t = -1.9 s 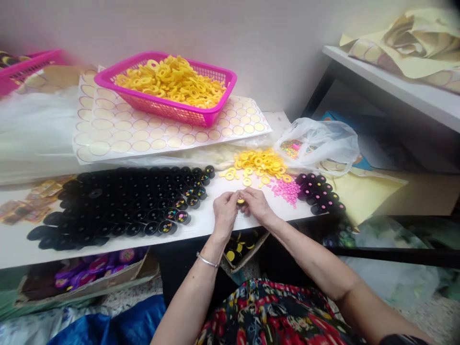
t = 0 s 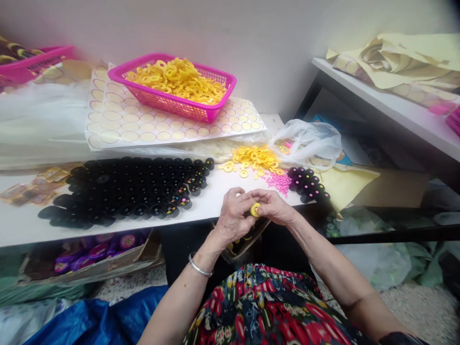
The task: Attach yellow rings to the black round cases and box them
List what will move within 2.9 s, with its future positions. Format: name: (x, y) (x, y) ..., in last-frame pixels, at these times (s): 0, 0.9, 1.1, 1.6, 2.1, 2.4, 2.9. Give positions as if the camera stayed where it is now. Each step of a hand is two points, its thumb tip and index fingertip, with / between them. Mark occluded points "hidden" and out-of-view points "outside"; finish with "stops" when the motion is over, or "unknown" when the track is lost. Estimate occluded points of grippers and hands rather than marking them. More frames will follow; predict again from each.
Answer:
black round case with yellow ring: (255, 210) (250, 224) (247, 230) hidden hidden hidden hidden
left hand: (256, 212)/(262, 210) (247, 229)/(253, 228) (237, 234)/(247, 230) (223, 226)/(230, 223) (233, 234)/(231, 235) (235, 194)/(237, 196) (231, 174)/(232, 172)
right hand: (256, 212)/(247, 198) (247, 225)/(244, 220) (255, 203)/(254, 206) (261, 176)/(259, 177) (269, 166)/(266, 166) (266, 165)/(264, 168) (243, 172)/(245, 169)

